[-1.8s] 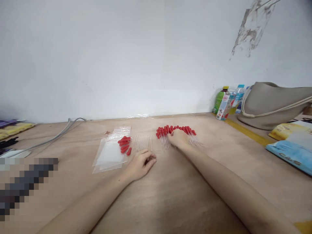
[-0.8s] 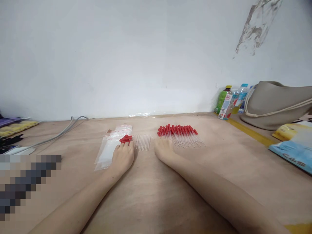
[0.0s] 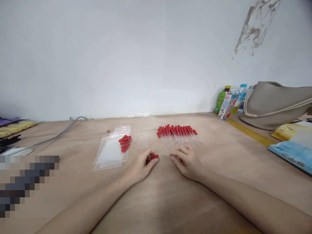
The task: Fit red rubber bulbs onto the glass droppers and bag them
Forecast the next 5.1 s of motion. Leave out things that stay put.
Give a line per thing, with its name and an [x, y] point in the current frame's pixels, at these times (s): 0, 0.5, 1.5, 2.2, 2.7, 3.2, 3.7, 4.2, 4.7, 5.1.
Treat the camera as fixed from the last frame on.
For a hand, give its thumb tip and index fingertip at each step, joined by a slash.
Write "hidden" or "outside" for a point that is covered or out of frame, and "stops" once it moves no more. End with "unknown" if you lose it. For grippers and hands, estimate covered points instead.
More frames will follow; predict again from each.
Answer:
red rubber bulb: [155, 157] [154, 157] [154, 165] [157, 156] [172, 130] [172, 132] hidden hidden hidden hidden
clear glass dropper tube: [167, 154] [164, 157] [164, 163] [166, 157] hidden hidden hidden hidden hidden hidden
red rubber bulb: hidden hidden hidden hidden hidden hidden hidden hidden [126, 138] [144, 143]
left hand: [157, 158]/[158, 157] [158, 159]/[159, 157] [160, 166]/[161, 167] [156, 161]/[157, 151] [156, 160]/[157, 161] [156, 160]/[158, 161] [141, 144]/[141, 144] [125, 139]/[126, 137] [125, 138]/[128, 136] [140, 145]/[144, 141]
right hand: [174, 158]/[170, 156] [171, 160]/[167, 159] [168, 163]/[168, 166] [171, 158]/[169, 161] [174, 133]/[174, 133] [170, 133]/[173, 133] [146, 144]/[148, 145] [152, 143]/[152, 144] [157, 144]/[153, 143] [169, 156]/[161, 152]

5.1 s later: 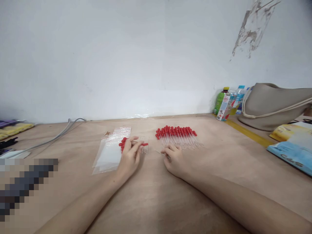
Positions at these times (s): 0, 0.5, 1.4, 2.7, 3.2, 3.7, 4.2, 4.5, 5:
red rubber bulb: [144, 144] [152, 160] [154, 157] [153, 158] [153, 163] [154, 162] [160, 143] [157, 137] [155, 136]
clear glass dropper tube: [157, 151] [168, 157] [164, 157] [163, 156] [164, 162] [163, 161] [169, 148] [162, 144] hidden
left hand: [140, 147]/[144, 143] [154, 160]/[157, 160] [157, 159]/[159, 156] [157, 160]/[160, 155] [160, 165]/[160, 166] [159, 164]/[161, 163] [150, 155]/[151, 145] [148, 154]/[145, 142] [147, 154]/[144, 145]
right hand: [169, 157]/[161, 154] [172, 159]/[170, 162] [169, 159]/[167, 160] [169, 157]/[165, 156] [168, 162]/[165, 164] [166, 162]/[167, 166] [171, 149]/[168, 148] [161, 137]/[160, 138] [152, 146]/[157, 146]

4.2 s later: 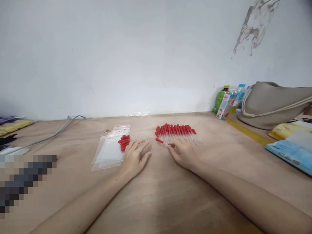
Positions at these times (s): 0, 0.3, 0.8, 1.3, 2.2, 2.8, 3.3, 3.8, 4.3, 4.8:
red rubber bulb: [159, 140] [156, 134] stops
clear glass dropper tube: [168, 146] [161, 141] hidden hidden [159, 141] stops
red rubber bulb: hidden hidden hidden hidden [125, 136] [151, 157] [155, 153] [153, 153] [154, 159] [155, 162]
clear glass dropper tube: hidden hidden hidden hidden [168, 145] [169, 152] [166, 153] [163, 155] [164, 159] [165, 161]
red rubber bulb: hidden hidden hidden hidden [128, 137] [145, 133] stops
left hand: [149, 152]/[150, 142] [147, 151]/[144, 140] [146, 152]/[143, 142] [125, 138]/[124, 139] [126, 137]/[127, 140] [152, 157]/[153, 154] [157, 155]/[158, 153] [156, 156]/[157, 155] [158, 160]/[160, 161] [159, 165]/[161, 164]
right hand: [170, 147]/[168, 146] [160, 135]/[159, 136] [151, 143]/[156, 143] [148, 140]/[151, 142] [174, 148]/[171, 146] [175, 154]/[172, 154] [173, 155]/[170, 155] [168, 160]/[166, 160] [169, 160]/[166, 161] [168, 160]/[168, 165]

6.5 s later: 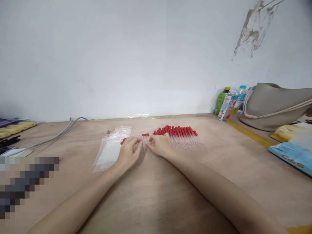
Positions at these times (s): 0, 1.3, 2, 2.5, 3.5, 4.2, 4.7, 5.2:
red rubber bulb: [146, 135] [149, 149] [157, 155] [157, 157] [158, 163] [173, 139] [155, 136] hidden
clear glass dropper tube: hidden [161, 146] [166, 155] [164, 159] [164, 162] [182, 151] [159, 145] hidden
left hand: [142, 144]/[144, 144] [150, 151]/[148, 149] [158, 158]/[161, 157] [158, 160]/[161, 161] [160, 165]/[162, 166] [158, 170]/[163, 159] [157, 169]/[162, 159] [129, 139]/[129, 135]
right hand: [147, 143]/[151, 142] [171, 153]/[168, 152] [173, 159]/[169, 158] [171, 162]/[168, 162] [168, 161]/[172, 169] [177, 146]/[179, 152] [157, 135]/[162, 139] [144, 141]/[148, 143]

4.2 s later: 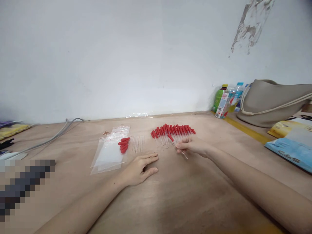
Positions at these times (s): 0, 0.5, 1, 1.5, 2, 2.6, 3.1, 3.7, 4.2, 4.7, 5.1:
red rubber bulb: [171, 138] [153, 135] hidden hidden hidden hidden hidden hidden hidden hidden hidden
clear glass dropper tube: [180, 150] [158, 144] hidden hidden hidden hidden hidden hidden hidden hidden hidden
red rubber bulb: hidden hidden hidden [127, 139] [154, 157] [155, 157] [156, 155] [157, 161] [156, 162] [156, 162] [163, 125]
clear glass dropper tube: hidden hidden hidden hidden [171, 145] [166, 156] [165, 156] [165, 161] [165, 161] [162, 162] [170, 136]
left hand: [156, 170]/[161, 158] [156, 168]/[161, 158] [127, 139]/[127, 135] [129, 141]/[129, 139] [151, 157]/[155, 155] [156, 158]/[158, 157] [157, 158]/[160, 154] [159, 162]/[162, 163] [159, 164]/[162, 163] [157, 164]/[162, 160] [154, 167]/[158, 159]
right hand: [176, 145]/[178, 151] [155, 134]/[160, 138] [142, 141]/[147, 143] unknown

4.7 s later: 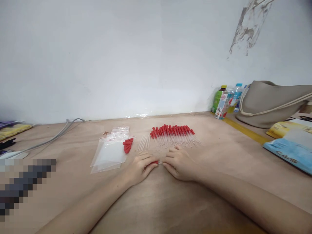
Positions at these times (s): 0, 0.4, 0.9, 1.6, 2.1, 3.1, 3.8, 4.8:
red rubber bulb: [155, 162] [163, 126] [154, 132] hidden hidden hidden hidden hidden
clear glass dropper tube: [161, 162] [169, 137] hidden hidden hidden hidden hidden hidden
red rubber bulb: hidden hidden hidden [126, 140] [154, 153] [154, 160] [153, 161] [145, 129]
clear glass dropper tube: hidden hidden hidden hidden [166, 152] [164, 159] [162, 159] [148, 140]
left hand: [156, 164]/[160, 160] [152, 167]/[157, 159] [152, 166]/[157, 160] [128, 141]/[129, 141] [156, 155]/[159, 152] [158, 161]/[161, 162] [158, 162]/[160, 162] [152, 131]/[146, 126]
right hand: [166, 164]/[167, 166] [167, 132]/[170, 138] [153, 136]/[157, 138] [152, 140]/[154, 142] [174, 154]/[168, 151] [170, 158]/[168, 160] [166, 158]/[169, 164] [165, 159]/[162, 154]

